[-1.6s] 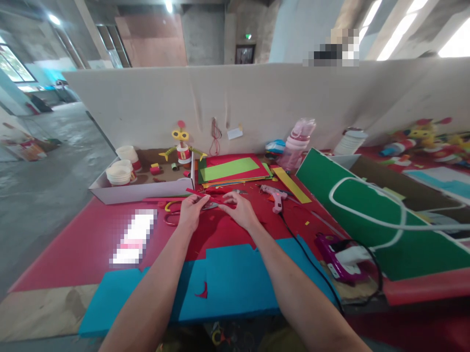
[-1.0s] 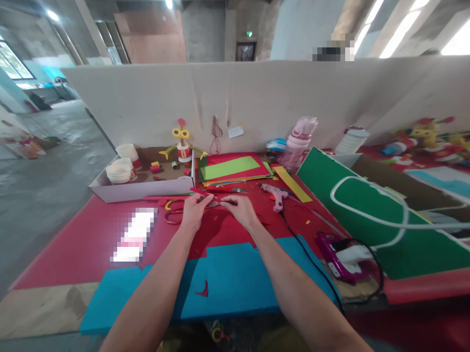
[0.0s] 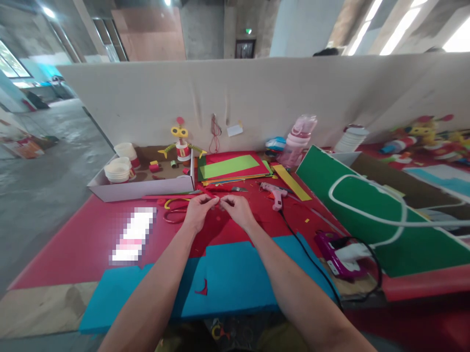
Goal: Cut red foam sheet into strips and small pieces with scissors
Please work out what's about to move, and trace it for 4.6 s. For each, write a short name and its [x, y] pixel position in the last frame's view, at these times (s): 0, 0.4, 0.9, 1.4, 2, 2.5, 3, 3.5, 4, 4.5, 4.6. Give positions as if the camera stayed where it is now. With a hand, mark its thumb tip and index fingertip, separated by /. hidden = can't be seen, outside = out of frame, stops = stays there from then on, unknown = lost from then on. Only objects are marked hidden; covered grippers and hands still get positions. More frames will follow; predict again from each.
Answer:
left hand: [218, 198]/[214, 202] [215, 196]/[212, 200] [206, 191]/[202, 197] [213, 194]/[213, 196] [213, 195]/[213, 199] [207, 192]/[202, 198] [201, 188]/[203, 192] [216, 197]/[214, 201] [215, 196]/[212, 201] stops

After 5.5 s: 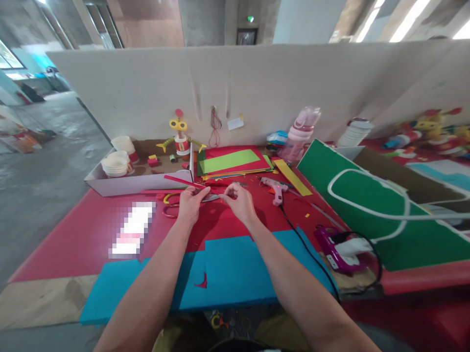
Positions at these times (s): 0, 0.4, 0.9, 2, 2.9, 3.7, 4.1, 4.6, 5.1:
narrow red foam strip: [204, 189] [208, 190] [209, 191] [210, 192] [208, 193] [209, 194] [207, 193] [215, 183] [205, 188]
left hand: [211, 187]/[206, 191] [214, 189]/[208, 194] [215, 191]/[208, 195] [217, 192]/[216, 194] [199, 183]/[195, 188] [218, 195]/[218, 194] [193, 182]/[191, 185] [207, 188]/[208, 185] [214, 191]/[214, 190]

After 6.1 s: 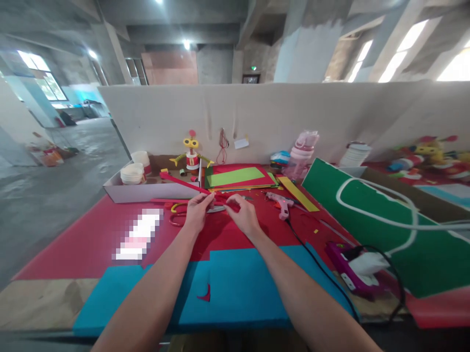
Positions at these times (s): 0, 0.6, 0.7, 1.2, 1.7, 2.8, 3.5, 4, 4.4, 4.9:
narrow red foam strip: [204, 192] [203, 195] [205, 195] [204, 194] [207, 194] [202, 193] [203, 192] [196, 192] stops
left hand: [215, 195]/[214, 198] [220, 198]/[219, 203] [221, 198]/[219, 204] [221, 198]/[218, 205] [223, 200]/[219, 207] [221, 198]/[217, 207] [226, 202]/[222, 208] [216, 195]/[216, 201] stops

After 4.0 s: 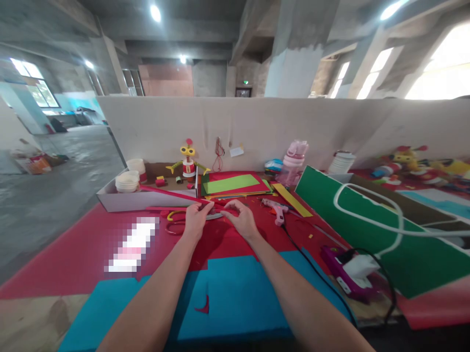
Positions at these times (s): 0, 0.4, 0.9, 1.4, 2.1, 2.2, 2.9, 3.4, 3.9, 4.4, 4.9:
narrow red foam strip: [194, 199] [193, 199] [192, 200] [192, 197] [194, 196] [194, 196] [195, 197] [185, 199] [189, 197] [193, 199] [214, 197]
left hand: [214, 202]/[213, 208] [215, 202]/[214, 209] [215, 202]/[214, 207] [217, 204]/[216, 211] [218, 205]/[217, 212] [220, 206]/[218, 213] [222, 208]/[219, 214] [214, 203]/[213, 210] [220, 206]/[217, 213] [207, 200]/[204, 206] [205, 198]/[202, 201]
right hand: [222, 211]/[225, 209] [224, 208]/[227, 211] [225, 207]/[228, 211] [225, 212]/[224, 210] [222, 211]/[221, 213] [222, 211]/[221, 213] [222, 212]/[220, 214] [224, 211]/[224, 213] [222, 209]/[221, 212] [225, 211]/[225, 220] [234, 205]/[231, 208]

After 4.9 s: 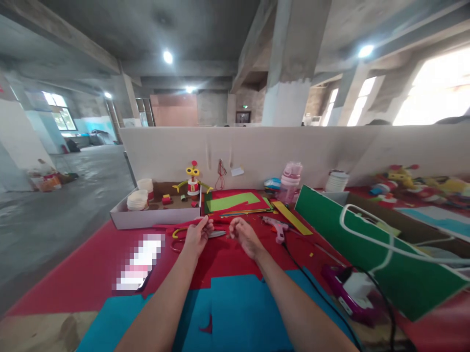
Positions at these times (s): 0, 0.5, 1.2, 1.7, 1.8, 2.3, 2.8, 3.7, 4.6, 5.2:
narrow red foam strip: [217, 215] [223, 228] [222, 224] [220, 222] [220, 223] [218, 227] [218, 225] [216, 220] [217, 223] [213, 220]
left hand: [209, 216]/[206, 219] [224, 224]/[220, 230] [216, 220]/[211, 232] [207, 218]/[204, 229] [205, 218]/[202, 227] [226, 224]/[224, 237] [213, 218]/[211, 233] [205, 215]/[204, 227] [209, 218]/[203, 231] [185, 210]/[184, 222]
right hand: [235, 222]/[233, 225] [226, 224]/[229, 239] [232, 220]/[234, 236] [241, 215]/[241, 230] [245, 214]/[244, 228] [225, 224]/[229, 241] [232, 221]/[237, 237] [240, 216]/[236, 230] [239, 216]/[242, 229] [245, 215]/[248, 228]

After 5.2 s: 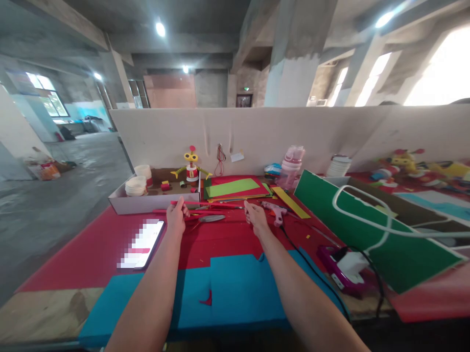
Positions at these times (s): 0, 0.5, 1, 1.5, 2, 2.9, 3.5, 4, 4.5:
wider red foam strip: [261, 256] [261, 256] [261, 256] [241, 241] [240, 212] [227, 222] [239, 242] [239, 240] [241, 237]
right hand: [244, 199]/[247, 212] [253, 196]/[251, 207] [254, 195]/[251, 207] [218, 220]/[219, 228] [242, 199]/[240, 204] [228, 217]/[219, 236] [224, 213]/[221, 220] [221, 221]/[221, 222] [226, 214]/[219, 223]

